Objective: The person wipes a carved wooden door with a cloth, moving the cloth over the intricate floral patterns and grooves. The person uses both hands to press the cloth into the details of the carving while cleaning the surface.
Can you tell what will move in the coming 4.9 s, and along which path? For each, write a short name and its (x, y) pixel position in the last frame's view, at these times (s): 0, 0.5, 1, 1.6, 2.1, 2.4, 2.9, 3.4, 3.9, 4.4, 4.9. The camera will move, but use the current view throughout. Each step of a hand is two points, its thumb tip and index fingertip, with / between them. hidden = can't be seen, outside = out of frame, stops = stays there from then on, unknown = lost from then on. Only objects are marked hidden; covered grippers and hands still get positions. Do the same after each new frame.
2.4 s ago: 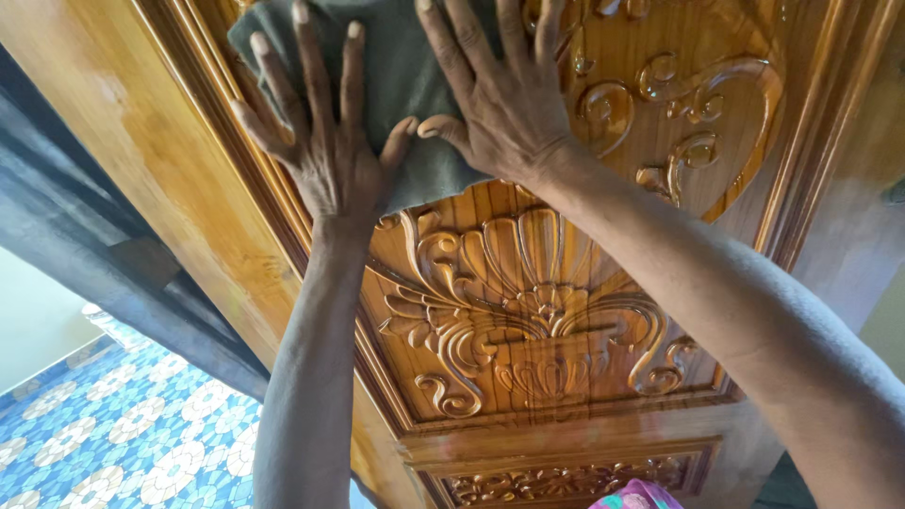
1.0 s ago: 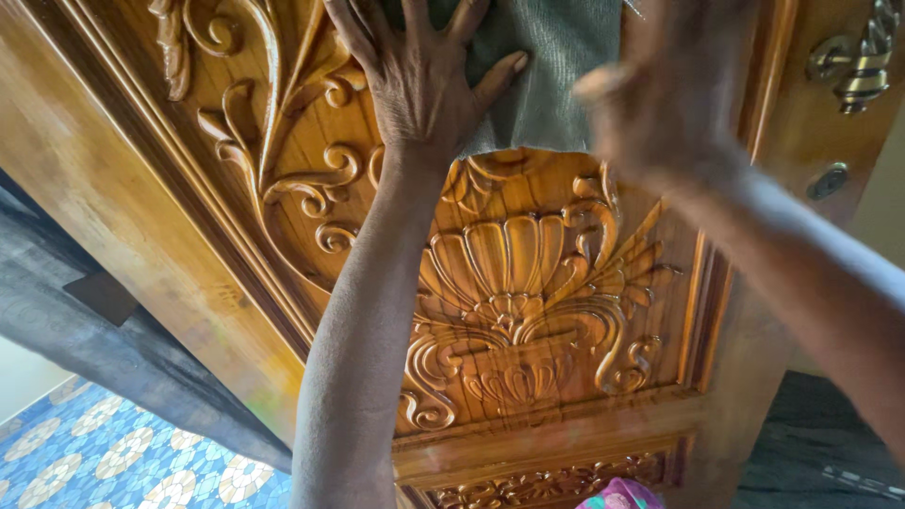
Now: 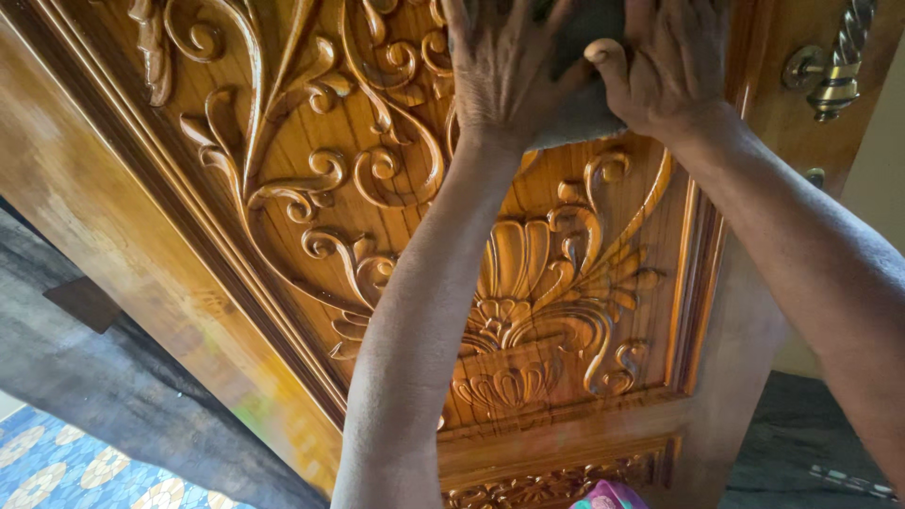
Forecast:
grey-green cleaning cloth: (591, 57) (583, 67) (503, 94) (440, 122) (387, 135) (348, 151) (287, 196) (287, 238) (305, 257) (343, 252) (385, 239)
left hand: (597, 54)/outside (596, 74)/outside (519, 107)/(482, 25) (460, 138)/(418, 61) (419, 170)/(367, 83) (376, 177)/(324, 103) (311, 223)/(247, 158) (309, 279)/(242, 221) (308, 308)/(266, 252) (346, 286)/(295, 238) (414, 283)/(362, 220)

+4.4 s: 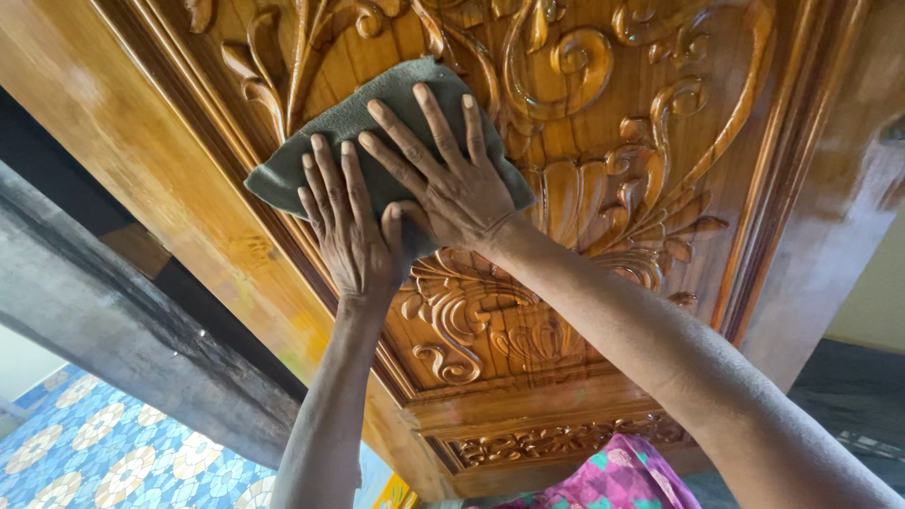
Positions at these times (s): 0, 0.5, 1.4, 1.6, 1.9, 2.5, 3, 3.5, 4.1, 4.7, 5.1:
grey-green cleaning cloth: (392, 163) (436, 149) (578, 157) (593, 175) (594, 205) (577, 263) (559, 292) (543, 281) (536, 207) (561, 143) (642, 139)
left hand: (395, 199)/(342, 146) (466, 200)/(411, 127) (601, 225)/(582, 143) (615, 243)/(605, 165) (609, 260)/(612, 197) (596, 303)/(593, 254) (573, 332)/(571, 287) (559, 320)/(547, 269) (566, 264)/(544, 193) (604, 225)/(582, 141) (663, 222)/(648, 134)
right hand: (380, 214)/(365, 138) (441, 198)/(421, 120) (584, 198)/(591, 116) (600, 212)/(619, 130) (602, 241)/(635, 166) (587, 298)/(602, 241) (575, 327)/(578, 275) (558, 310)/(556, 257) (545, 239)/(547, 171) (577, 187)/(589, 103) (639, 175)/(682, 88)

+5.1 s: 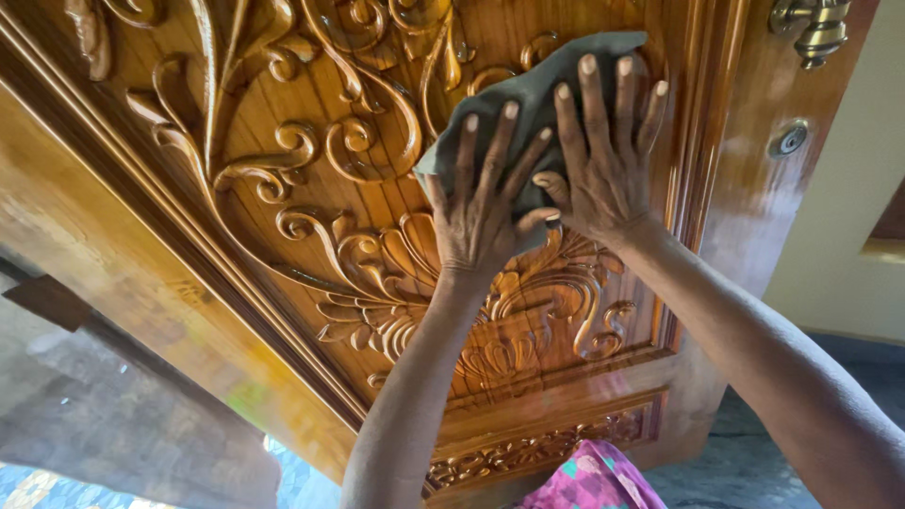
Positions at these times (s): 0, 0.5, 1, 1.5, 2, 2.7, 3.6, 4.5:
grey-green cleaning cloth: (534, 139) (577, 167) (593, 187) (640, 103) (634, 66) (672, 155) (686, 199) (655, 315)
left hand: (565, 215)/(540, 133) (598, 241)/(597, 150) (601, 260)/(628, 175) (661, 179)/(681, 78) (672, 148)/(687, 24) (688, 220)/(723, 128) (698, 259)/(740, 187) (651, 356)/(685, 310)
right hand: (537, 173)/(563, 87) (573, 201)/(622, 122) (586, 214)/(643, 156) (627, 137)/(707, 62) (633, 100)/(712, 14) (657, 175)/(747, 115) (681, 226)/(756, 180) (635, 338)/(701, 301)

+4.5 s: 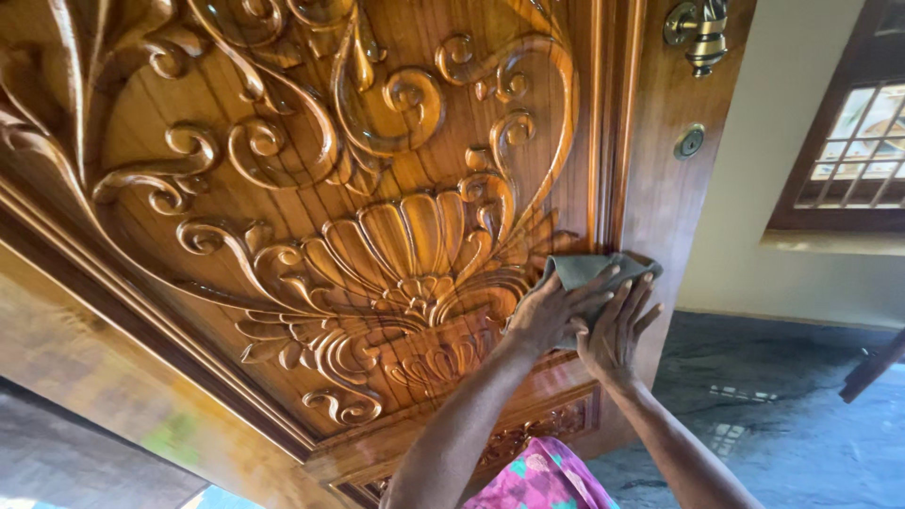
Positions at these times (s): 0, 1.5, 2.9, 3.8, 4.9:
grey-green cleaning cloth: (591, 297) (428, 221) (348, 240) (337, 136) (326, 166)
left hand: (585, 337)/(617, 292) (443, 278)/(430, 214) (395, 297)/(345, 229) (380, 201)/(346, 110) (336, 179)/(303, 100)
right hand: (572, 320)/(633, 284) (441, 254)/(451, 187) (368, 271)/(348, 207) (365, 180)/(351, 75) (338, 181)/(348, 87)

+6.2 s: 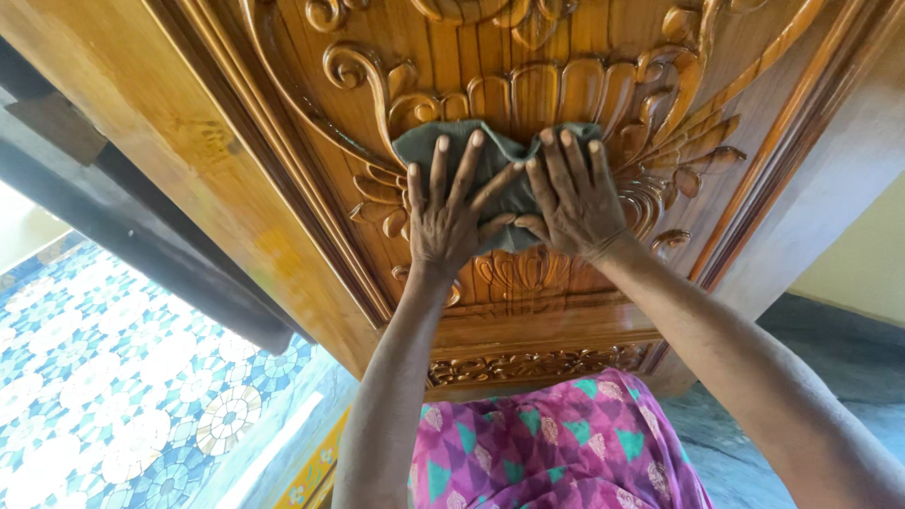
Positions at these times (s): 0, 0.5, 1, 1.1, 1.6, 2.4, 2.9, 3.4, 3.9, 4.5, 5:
grey-green cleaning cloth: (498, 184) (508, 243) (511, 269) (510, 267) (478, 187) (368, 146) (314, 131) (240, 94) (168, 32) (144, 66) (190, 158)
left hand: (517, 225)/(515, 165) (518, 276)/(518, 233) (519, 290)/(512, 259) (518, 288)/(510, 255) (490, 209)/(476, 164) (391, 176)/(345, 119) (328, 153)/(260, 99) (268, 116)/(171, 47) (199, 56)/outside (170, 102)/(46, 18) (215, 182)/(124, 122)
right hand: (523, 225)/(532, 160) (530, 282)/(533, 230) (537, 295)/(530, 254) (535, 292)/(528, 249) (492, 225)/(492, 157) (385, 199)/(355, 110) (318, 186)/(272, 89) (253, 155)/(185, 49) (185, 95)/outside (159, 127)/(79, 6) (214, 205)/(153, 124)

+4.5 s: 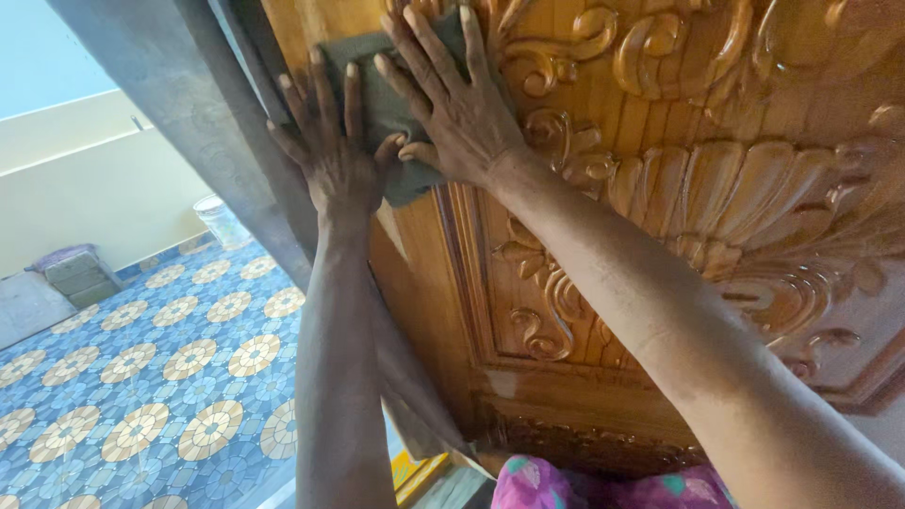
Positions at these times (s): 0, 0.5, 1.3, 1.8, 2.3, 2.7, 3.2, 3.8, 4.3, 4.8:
grey-green cleaning cloth: (403, 106) (407, 182) (459, 254) (490, 254) (533, 233) (618, 216) (777, 187) (794, 184) (851, 153) (879, 89)
left hand: (410, 135)/(349, 65) (416, 203)/(366, 146) (461, 266)/(415, 220) (505, 272)/(449, 224) (571, 246)/(527, 189) (667, 244)/(636, 166) (789, 231)/(849, 125) (808, 210)/(850, 109) (808, 214)/(904, 162) (840, 163)/outside
right hand: (398, 155)/(380, 59) (417, 225)/(395, 152) (466, 289)/(449, 233) (513, 291)/(497, 228) (567, 278)/(565, 205) (651, 263)/(668, 184) (867, 249)/outside (764, 265)/(803, 181) (814, 208)/(873, 113) (828, 155)/outside

